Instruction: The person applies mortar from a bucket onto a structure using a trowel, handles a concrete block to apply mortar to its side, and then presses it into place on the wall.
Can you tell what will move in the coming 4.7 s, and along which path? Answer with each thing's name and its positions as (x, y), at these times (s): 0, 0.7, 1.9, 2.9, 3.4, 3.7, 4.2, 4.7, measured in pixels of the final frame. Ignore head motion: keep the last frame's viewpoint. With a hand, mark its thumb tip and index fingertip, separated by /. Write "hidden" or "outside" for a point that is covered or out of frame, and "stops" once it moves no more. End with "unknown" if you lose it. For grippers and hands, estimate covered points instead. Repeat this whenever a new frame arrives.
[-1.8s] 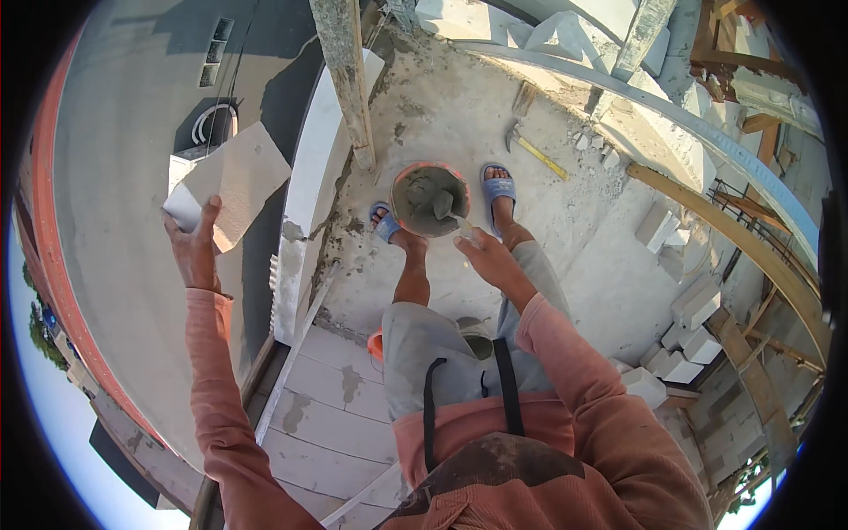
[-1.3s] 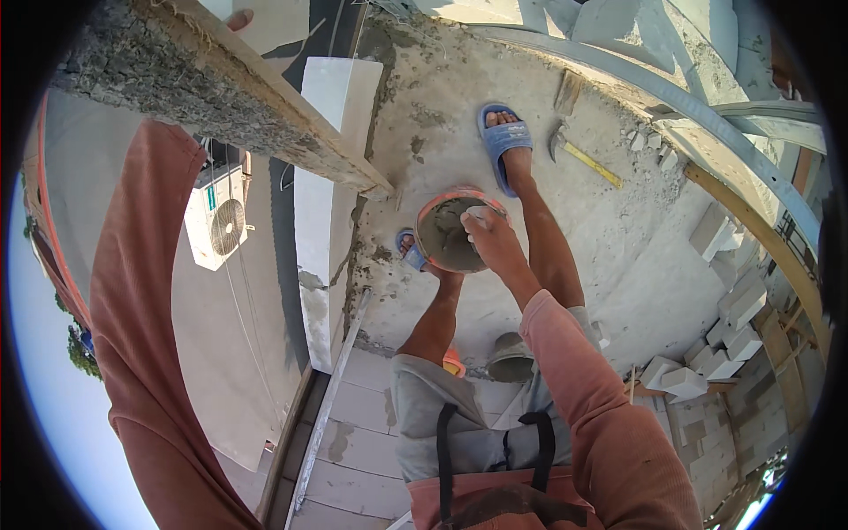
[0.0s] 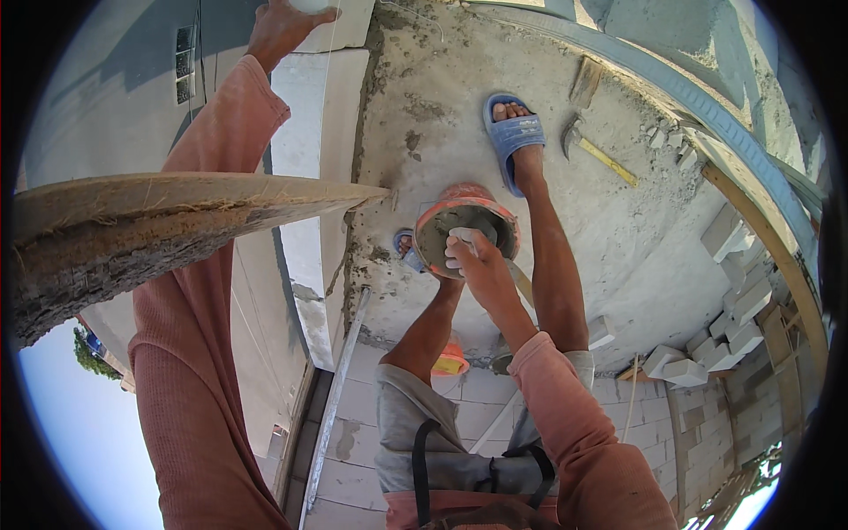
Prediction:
white concrete block: (331, 19) (346, 28) (347, 26) (168, 145) (120, 207) (222, 334) (522, 410) (592, 425)
wooden-handled trowel: (480, 249) (477, 244) (474, 241) (483, 238) (463, 250) (503, 272) stops
left hand: (330, 29)/outside (347, 6)/outside (354, 8)/outside unknown
right hand: (454, 235)/(450, 235) (454, 234)/(453, 233) (454, 233)/(453, 233) (445, 227)/(450, 231) (472, 295)/(470, 284) (475, 359)/(470, 346) (581, 390)/(557, 356) (638, 415)/(607, 377)

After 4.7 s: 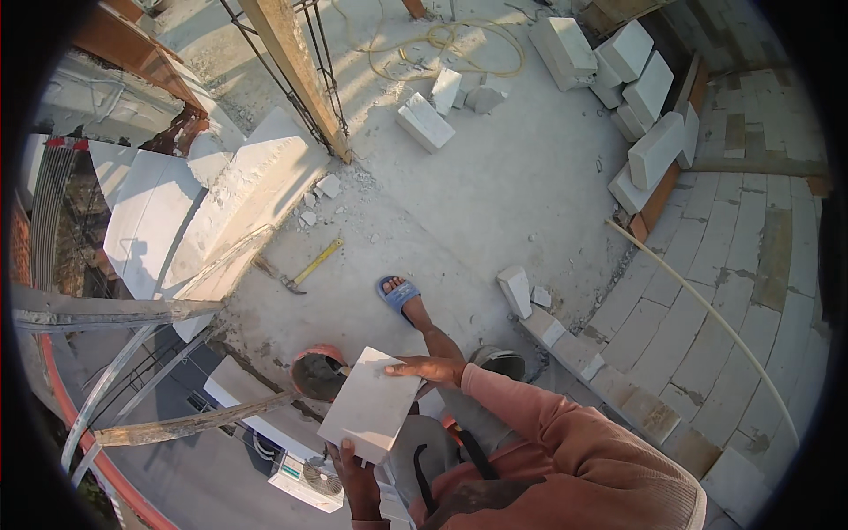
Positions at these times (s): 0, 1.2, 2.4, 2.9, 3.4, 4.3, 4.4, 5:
white concrete block: (371, 404) (379, 415) (381, 365) (358, 418) (361, 451) (365, 412) (364, 408) (355, 415)
left hand: (344, 438)/(336, 427) (353, 440)/(351, 422) (360, 388)/(342, 382) (360, 440)/(344, 447) (368, 450)/(357, 469) (370, 403)/(371, 430) (369, 398)/(370, 426) (331, 430)/(338, 445)
right hand: (388, 364)/(382, 361) (400, 374)/(400, 376) (423, 344)/(417, 341) (404, 356)/(410, 362) (363, 375)/(363, 352) (327, 347)/(324, 330) (317, 339)/(314, 325) (355, 160)/(354, 152)

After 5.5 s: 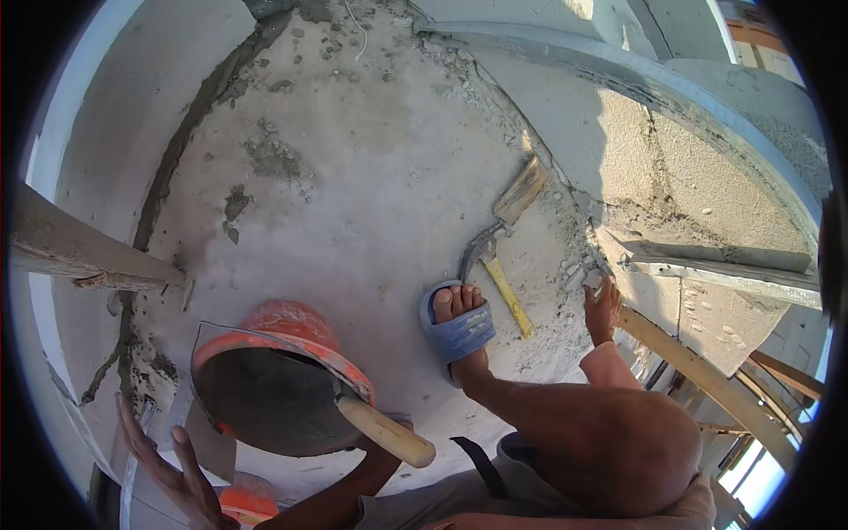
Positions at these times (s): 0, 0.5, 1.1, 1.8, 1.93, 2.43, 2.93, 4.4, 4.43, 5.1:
small white block fragment: (594, 280) (466, 197) outside outside outside outside stops
small white block fragment: hidden hidden hidden hidden hidden hidden (591, 317) outside outside outside
left hand: (166, 426)/(122, 395) (159, 502)/(110, 471) (167, 512)/(118, 481) unknown
right hand: (587, 285)/(605, 268) (491, 187)/(472, 179) outside outside outside (455, 223)/(455, 217) (588, 312)/(587, 311) outside outside outside

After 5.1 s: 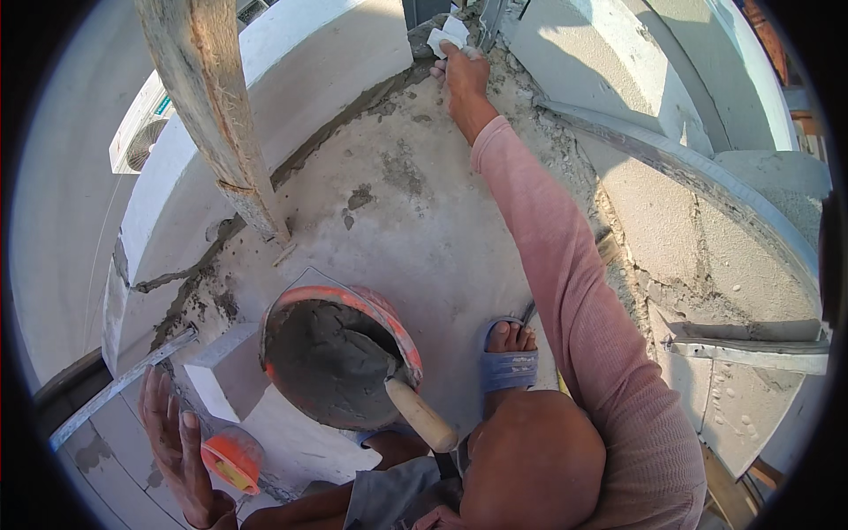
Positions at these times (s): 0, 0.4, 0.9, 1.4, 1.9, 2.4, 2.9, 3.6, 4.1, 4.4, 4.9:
right hand: (441, 38)/(443, 41) (439, 27)/(445, 36) (440, 39)/(459, 34) (429, 43)/(447, 35) (433, 44)/(449, 37) (433, 39)/(452, 26) (446, 47)/(448, 33) (447, 46)/(450, 25) (444, 41)/(452, 24) (447, 77)/(449, 69) (420, 416)/(426, 365)

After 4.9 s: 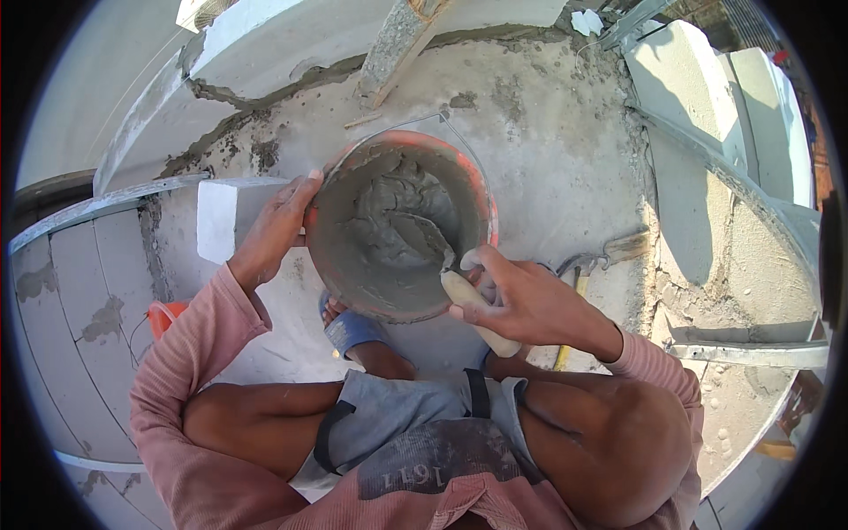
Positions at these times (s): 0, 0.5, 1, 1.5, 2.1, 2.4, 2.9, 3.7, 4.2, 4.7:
wooden-handled trowel: (449, 272) (546, 187) (447, 232) (469, 221) (498, 217) (481, 243) (514, 227) (548, 217) (624, 99) (589, 50)
orange mortar bucket: (400, 227) (421, 213) (417, 206) (433, 204) (430, 199) (422, 199) (412, 187) (413, 183) (417, 182) (423, 180)
left hand: (314, 160)/(326, 174) (403, 140)/(413, 131) (408, 130)/(421, 118) (422, 130)/(434, 119) (420, 115)/(429, 108) (408, 114)/(414, 103) (369, 103)/(381, 98) (362, 100)/(377, 93) stops
right hand: (466, 306)/(481, 260) (564, 237)/(571, 200) (495, 257)/(479, 224) (513, 250)/(501, 221) (519, 236)/(524, 218) (503, 255)/(492, 230) (537, 250)/(524, 230) (570, 235)/(554, 225) (635, 107)/(619, 107) (584, 61)/(589, 57)

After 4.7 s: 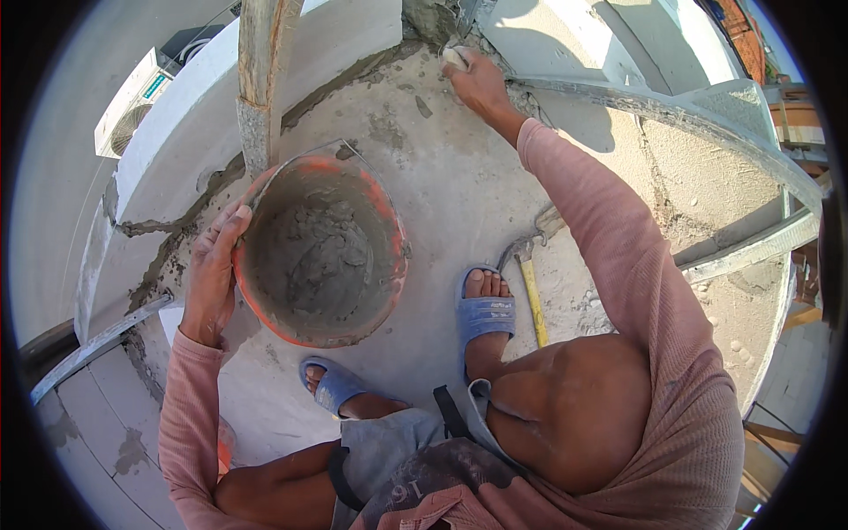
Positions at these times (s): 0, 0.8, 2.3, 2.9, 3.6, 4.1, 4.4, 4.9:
wooden-handled trowel: (448, 48) (445, 36) (416, 219) (385, 293) (498, 94) (429, 50) (442, 36) (434, 47)
orange mortar bucket: (321, 249) (320, 249) (324, 267) (329, 260) (315, 250) stops
left hand: (242, 207)/(258, 188) (244, 201)/(261, 184) (278, 209)/(292, 192) (282, 196)/(294, 181) (228, 214)/(241, 199) (227, 211)/(239, 197) (232, 205)/(247, 191) (230, 206)/(244, 191)
right hand: (445, 61)/(452, 53) (437, 68)/(450, 48) (462, 239)/(442, 217) (411, 304)/(398, 284) (516, 112)/(502, 97) (430, 63)/(437, 53) stops

